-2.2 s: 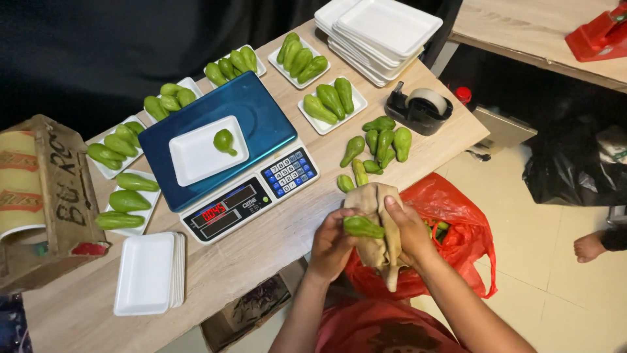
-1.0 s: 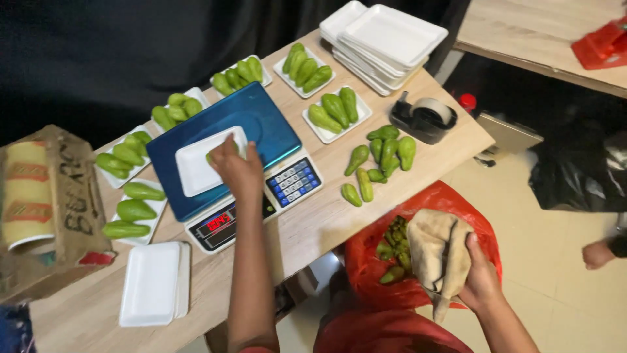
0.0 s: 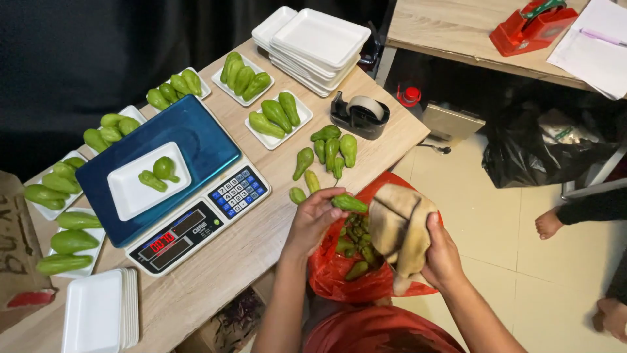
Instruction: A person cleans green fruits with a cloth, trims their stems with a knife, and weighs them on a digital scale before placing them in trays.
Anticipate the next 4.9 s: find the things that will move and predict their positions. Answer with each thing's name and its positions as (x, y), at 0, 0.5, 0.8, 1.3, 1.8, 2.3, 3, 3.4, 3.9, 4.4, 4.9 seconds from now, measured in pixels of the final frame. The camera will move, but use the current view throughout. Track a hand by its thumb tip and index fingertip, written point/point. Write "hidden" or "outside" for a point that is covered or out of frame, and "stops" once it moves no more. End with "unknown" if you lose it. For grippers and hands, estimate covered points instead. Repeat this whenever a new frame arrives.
beige cloth: (402, 230) (362, 223) (377, 250) (382, 261) (370, 279) (357, 274) (359, 270) (376, 268) (409, 262) (372, 196) (377, 201)
short green chayote: (350, 203) (363, 221) (372, 231) (385, 249) (362, 252) (194, 208) (162, 199) (142, 194) stops
small stemmed green chayote: (338, 167) (338, 167) (338, 167) (338, 167) (338, 167) (338, 167) (338, 167) (338, 167) (353, 173) (363, 193) (377, 221)
left hand: (341, 212)/(342, 191) (373, 241)/(365, 209) (381, 254)/(378, 235) (381, 256)/(385, 235) (366, 259)/(359, 242) (193, 212)/(179, 203) (154, 173)/(140, 167) (346, 176)/(335, 181) (346, 181)/(345, 180) (377, 233)/(368, 209) (374, 233)/(369, 214)
right hand: (436, 216)/(415, 215) (369, 246)/(364, 205) (385, 219)/(373, 218) (392, 229)/(375, 232) (372, 233)/(358, 243) (356, 241)/(348, 244) (371, 236)/(361, 236) (394, 237)/(378, 236) (436, 237)/(418, 238) (371, 212)/(372, 187) (406, 184)/(388, 183)

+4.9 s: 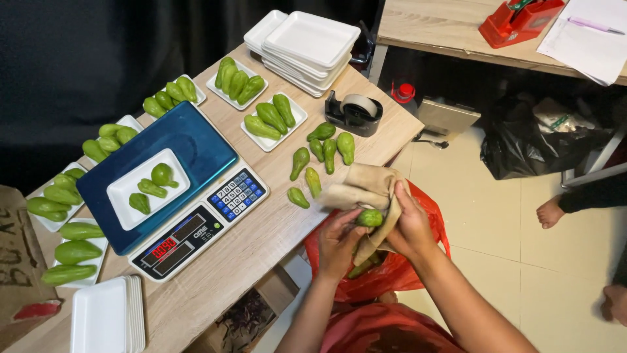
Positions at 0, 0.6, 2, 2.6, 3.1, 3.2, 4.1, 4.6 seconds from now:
beige cloth: (368, 198) (352, 240) (333, 256) (270, 251) (286, 240) (282, 240) (268, 226) (270, 225)
small stemmed green chayote: (369, 218) (358, 236) (137, 221) (260, 201) (274, 205) (275, 205) (213, 240) (205, 297)
left hand: (367, 229)/(362, 211) (353, 235)/(352, 224) (130, 228)/(124, 209) (256, 207)/(255, 184) (271, 214)/(265, 192) (271, 213)/(265, 192) (209, 246)/(204, 231) (208, 307)/(191, 303)
right hand: (396, 180)/(378, 180) (354, 213)/(346, 218) (332, 248)/(343, 244) (280, 220)/(276, 210) (301, 210)/(300, 218) (304, 207)/(300, 213) (298, 201)/(297, 193) (308, 238)/(304, 209)

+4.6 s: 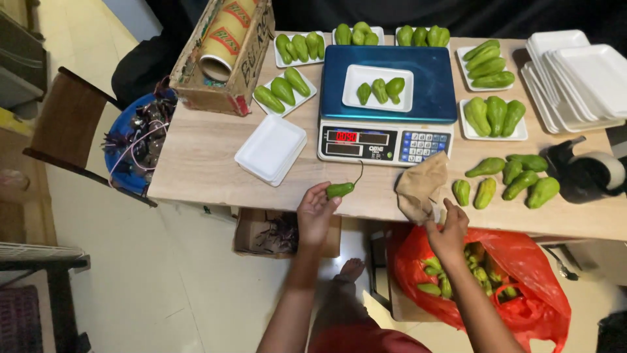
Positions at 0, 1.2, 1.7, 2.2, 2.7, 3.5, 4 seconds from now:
left hand: (338, 198)/(327, 184) (202, 82)/(210, 76) (227, 103)/(222, 98) (234, 98)/(220, 97) (228, 96)/(220, 94) stops
right hand: (430, 224)/(446, 201) (373, 206)/(367, 201) (371, 205)/(366, 200) (373, 204)/(368, 199) (373, 200)/(368, 197) (388, 202)/(383, 197) (377, 189)/(372, 185)

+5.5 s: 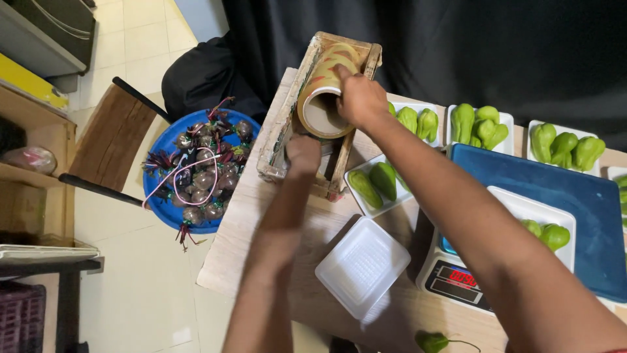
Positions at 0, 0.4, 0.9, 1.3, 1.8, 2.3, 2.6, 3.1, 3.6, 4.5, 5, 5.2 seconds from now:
small stemmed green chayote: (432, 341) (432, 341) (432, 341) (432, 341) (425, 329) outside outside outside outside outside outside outside
clear and green utility knife: hidden hidden (324, 220) (433, 305) outside outside outside outside outside outside outside outside
yellow cling film roll: (330, 90) (326, 102) (326, 117) stops
left hand: (314, 151)/(310, 153) (269, 177)/(261, 183) (330, 226)/(339, 226) (426, 306)/(422, 318) (423, 339)/(420, 324) outside outside outside outside outside outside outside
right hand: (341, 101)/(338, 68) (325, 141)/(321, 100) (337, 233)/(331, 220) (427, 316)/(419, 307) outside outside outside outside outside outside outside (376, 345)/(373, 345)

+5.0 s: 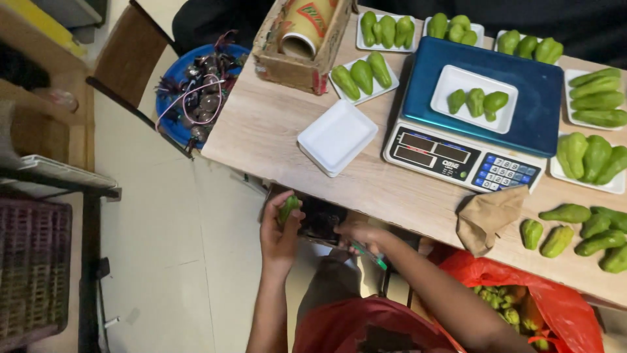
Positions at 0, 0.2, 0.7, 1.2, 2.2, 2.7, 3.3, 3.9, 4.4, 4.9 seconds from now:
small stemmed green chayote: (288, 208) (297, 223) (350, 198) (306, 174) (297, 145) (435, 156) (445, 177) (487, 209) (471, 78) (456, 84)
clear and green utility knife: (363, 251) (363, 235) (367, 200) (333, 133) (270, 33) stops
left hand: (294, 211)/(290, 193) (312, 222)/(311, 217) (379, 200)/(370, 201) (316, 179)/(310, 170) (298, 160)/(302, 148) (420, 173)/(421, 161) (440, 187)/(437, 171) (471, 208)/(471, 196) (449, 91)/(459, 70) (433, 93)/(444, 82)
right hand: (335, 228)/(336, 233) (346, 215)/(344, 218) (374, 184)/(371, 172) (344, 132)/(342, 122) (302, 51)/(306, 47) (438, 167)/(441, 154) (436, 195)/(445, 172) (470, 228)/(476, 206) (493, 143)/(495, 133) (491, 129)/(498, 109)

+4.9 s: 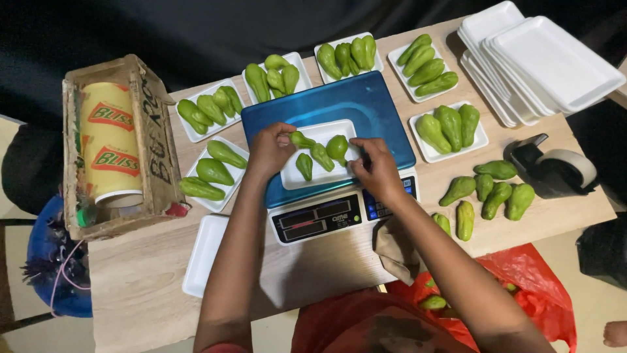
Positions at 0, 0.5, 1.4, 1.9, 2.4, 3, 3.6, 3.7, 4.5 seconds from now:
beige cloth: (394, 250) (394, 250) (394, 250) (394, 250) (428, 275) (497, 345) outside outside (544, 339)
long green chayote: (496, 199) (496, 199) (496, 199) (496, 199) (496, 199) (496, 199) (496, 199) (496, 199) (500, 216)
left hand: (291, 148)/(294, 131) (291, 146)/(295, 135) (317, 171)/(302, 147) (369, 227)/(364, 211) (417, 263)/(422, 251) (470, 329)/(473, 326) (466, 194)/(465, 182) (469, 187)/(469, 170) (502, 228)/(507, 199)
right hand: (356, 161)/(351, 140) (343, 166)/(343, 135) (336, 170)/(342, 146) (392, 220)/(402, 196) (459, 320)/(459, 306) (474, 348)/(484, 317) (508, 344)/(496, 334) (515, 346)/(500, 336) (532, 328)/(530, 324)

